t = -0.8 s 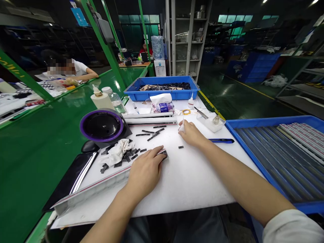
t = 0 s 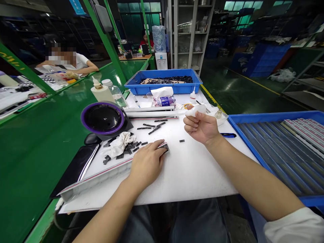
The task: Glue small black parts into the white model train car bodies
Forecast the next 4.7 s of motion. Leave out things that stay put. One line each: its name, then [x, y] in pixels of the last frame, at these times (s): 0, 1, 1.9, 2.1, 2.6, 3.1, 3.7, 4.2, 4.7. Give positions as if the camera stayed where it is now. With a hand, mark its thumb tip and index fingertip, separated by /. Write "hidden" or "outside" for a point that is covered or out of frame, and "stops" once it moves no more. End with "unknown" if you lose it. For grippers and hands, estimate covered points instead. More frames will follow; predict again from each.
small white squeeze glue bottle: [195, 111] [179, 137] [179, 135] [179, 135] [180, 134] [202, 116] [182, 118] [178, 125] [178, 125]
right hand: [195, 111]/[192, 112] [169, 136]/[175, 145] [169, 135]/[175, 144] [169, 135]/[177, 144] [169, 134]/[178, 143] [200, 106]/[192, 118] [180, 121]/[180, 116] [194, 114]/[192, 107] [220, 103]/[222, 106]

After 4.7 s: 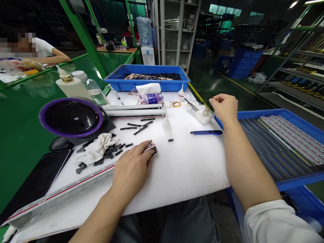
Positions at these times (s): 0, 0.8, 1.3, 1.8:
thin metal needle applicator: [208, 103] [157, 143] [160, 138] [216, 100]
right hand: [208, 101]/[210, 104] [159, 142]/[164, 146] [162, 132]/[168, 137] [227, 90]/[226, 96]

